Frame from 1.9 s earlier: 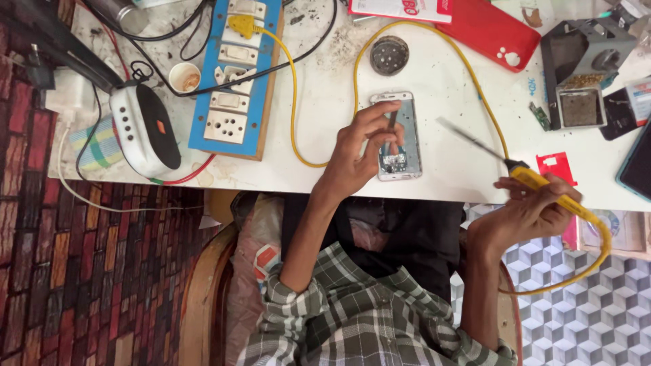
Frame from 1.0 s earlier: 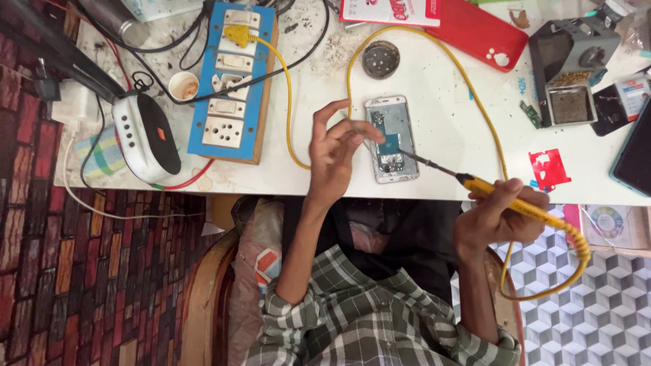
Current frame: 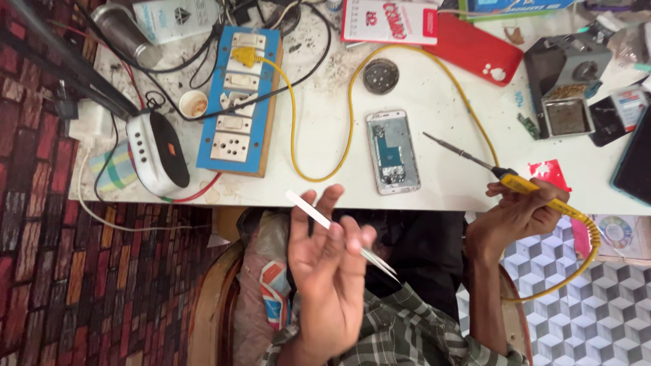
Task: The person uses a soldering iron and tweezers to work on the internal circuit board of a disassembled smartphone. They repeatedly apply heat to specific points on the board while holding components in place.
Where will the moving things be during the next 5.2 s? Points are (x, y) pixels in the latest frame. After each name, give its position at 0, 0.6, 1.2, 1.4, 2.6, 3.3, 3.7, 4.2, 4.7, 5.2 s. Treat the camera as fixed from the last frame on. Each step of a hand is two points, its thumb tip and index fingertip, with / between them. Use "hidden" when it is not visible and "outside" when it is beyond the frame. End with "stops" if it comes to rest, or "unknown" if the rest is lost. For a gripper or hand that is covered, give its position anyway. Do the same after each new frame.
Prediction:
yellow soldering iron: (516, 182) (506, 182) (499, 171) (498, 170) (504, 171) (507, 190) (494, 186) (490, 188) (511, 190) (491, 191)
metal tweezers: (341, 234) (345, 188) (324, 258) (345, 260) (388, 256) (361, 208) (347, 168) (369, 147) (375, 161) (371, 138)
disassembled white smartphone: (393, 153) (393, 153) (393, 153) (393, 153) (393, 153) (393, 153) (393, 153) (393, 146) (407, 153) (396, 148)
left hand: (334, 232)/(314, 192) (349, 189)/(353, 192) (343, 273)/(286, 246) (368, 283)/(308, 248) (408, 280)/(351, 240) (326, 192)/(331, 193) (344, 141)/(363, 137) (375, 160)/(367, 137) (382, 171)/(394, 150) (366, 124)/(381, 121)
right hand: (553, 193)/(530, 190) (540, 197)/(522, 184) (532, 186)/(520, 173) (532, 184)/(517, 172) (534, 183)/(528, 172) (545, 190)/(526, 192) (522, 178)/(514, 184) (518, 182)/(511, 187) (545, 183)/(524, 195) (525, 181)/(508, 192)

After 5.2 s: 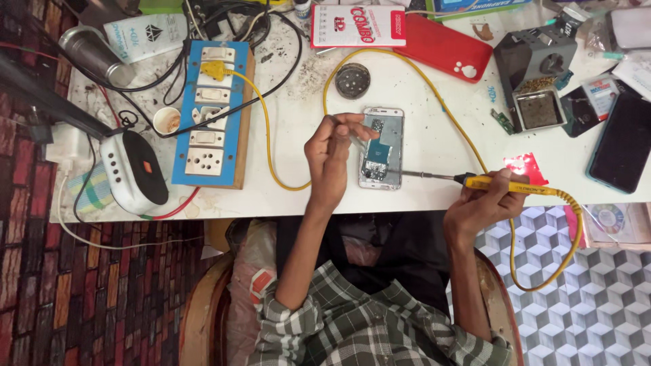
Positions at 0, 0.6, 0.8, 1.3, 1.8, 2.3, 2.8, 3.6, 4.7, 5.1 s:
left hand: (345, 125)/(362, 120) (344, 126)/(362, 128) (338, 129)/(356, 130) (337, 124)/(352, 121) (348, 117)/(363, 117) (354, 132)/(360, 125) (348, 136)/(356, 132) (342, 138)/(352, 134) (347, 140)/(354, 143) (347, 140)/(357, 138)

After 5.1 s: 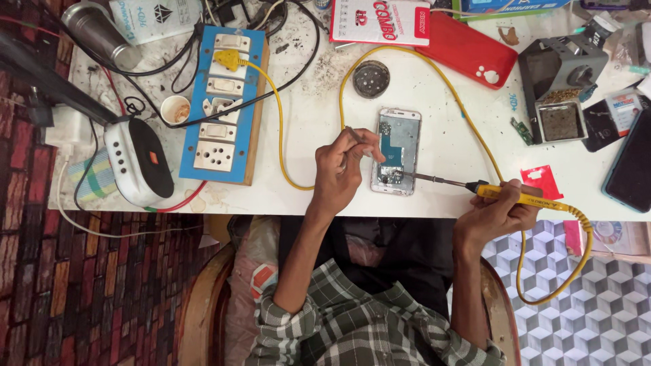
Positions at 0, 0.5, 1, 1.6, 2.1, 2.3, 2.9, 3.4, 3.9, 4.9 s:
yellow soldering iron: (490, 191) (488, 190) (515, 185) (500, 185) (496, 189) (494, 187) (498, 192) (492, 188) stops
metal tweezers: (363, 144) (365, 145) (368, 151) (367, 153) (366, 157) (368, 157) (360, 156) (375, 160) (364, 140) (360, 149)
left hand: (364, 144)/(374, 143) (366, 144)/(375, 143) (369, 152)/(376, 152) (367, 153)/(373, 155) (367, 154)/(378, 148) (367, 155)/(379, 151) (363, 152)/(367, 148) (367, 162)/(377, 159) (361, 147)/(375, 143) (358, 149)/(366, 155)
right hand: (519, 182)/(507, 191) (518, 181)/(505, 191) (556, 184)/(530, 187) (535, 177)/(516, 191) (534, 178)/(512, 190) (531, 177)/(510, 186) (533, 181)/(513, 191) (526, 177)/(506, 188) stops

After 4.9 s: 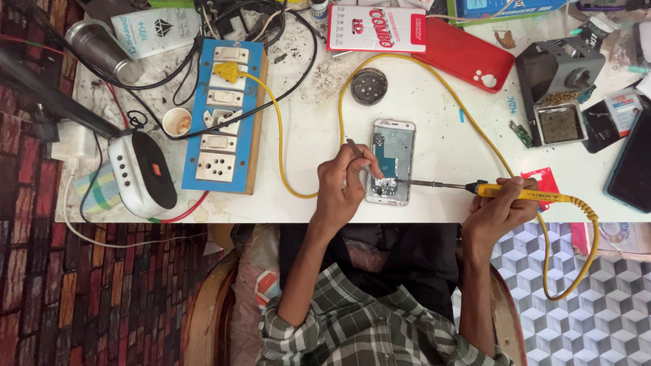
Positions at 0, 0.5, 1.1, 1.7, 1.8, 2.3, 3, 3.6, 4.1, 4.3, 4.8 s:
metal tweezers: (361, 158) (370, 155) (364, 175) (358, 171) (359, 171) (362, 177) (356, 180) (362, 178) (361, 175) (361, 175) (359, 170)
left hand: (359, 157)/(367, 163) (366, 159)/(374, 161) (356, 174)/(367, 174) (357, 171)/(366, 169) (357, 169)/(365, 171) (359, 174)/(367, 172) (354, 180)/(364, 181) (361, 177)/(371, 177) (358, 175)/(367, 176) (360, 173)/(368, 175) (359, 170)/(367, 171)
right hand: (521, 178)/(503, 188) (521, 176)/(502, 185) (519, 178)/(499, 188) (522, 184)/(510, 189) (522, 185)/(510, 191) (522, 185)/(498, 192) (517, 188)/(496, 198) (529, 188)/(510, 195) (518, 187)/(499, 195) (519, 191)/(498, 197) (522, 192)/(500, 197)

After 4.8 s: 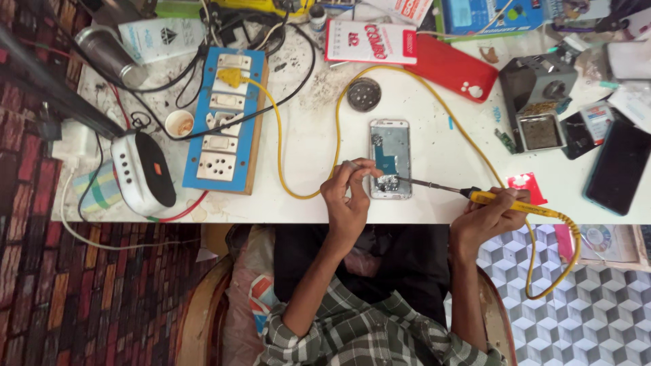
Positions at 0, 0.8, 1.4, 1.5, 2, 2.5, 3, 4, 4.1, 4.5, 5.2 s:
yellow soldering iron: (484, 197) (488, 197) (486, 191) (486, 191) (485, 190) (488, 187) (489, 190) (490, 186) stops
right hand: (517, 190)/(495, 195) (524, 192)/(503, 196) (519, 185)/(498, 191) (520, 183)/(499, 188) (520, 180)/(504, 187) (522, 180)/(506, 186) (522, 182)/(507, 188) (522, 178)/(503, 185) (522, 179)/(506, 184) (517, 176)/(503, 182) (517, 178)/(499, 184)

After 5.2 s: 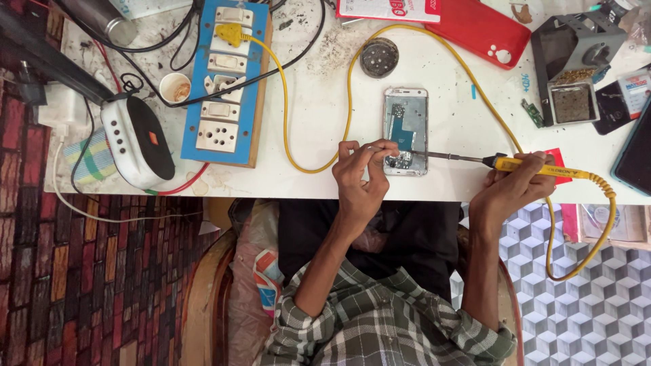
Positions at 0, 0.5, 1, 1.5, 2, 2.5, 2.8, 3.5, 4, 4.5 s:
right hand: (545, 157)/(523, 163) (543, 155)/(527, 163) (549, 159)/(534, 168) (549, 157)/(533, 167) (548, 156)/(536, 162) (553, 161)/(542, 169) (551, 160)/(538, 168) (550, 161)/(537, 167) (547, 168)/(526, 176) (542, 163)/(523, 181)

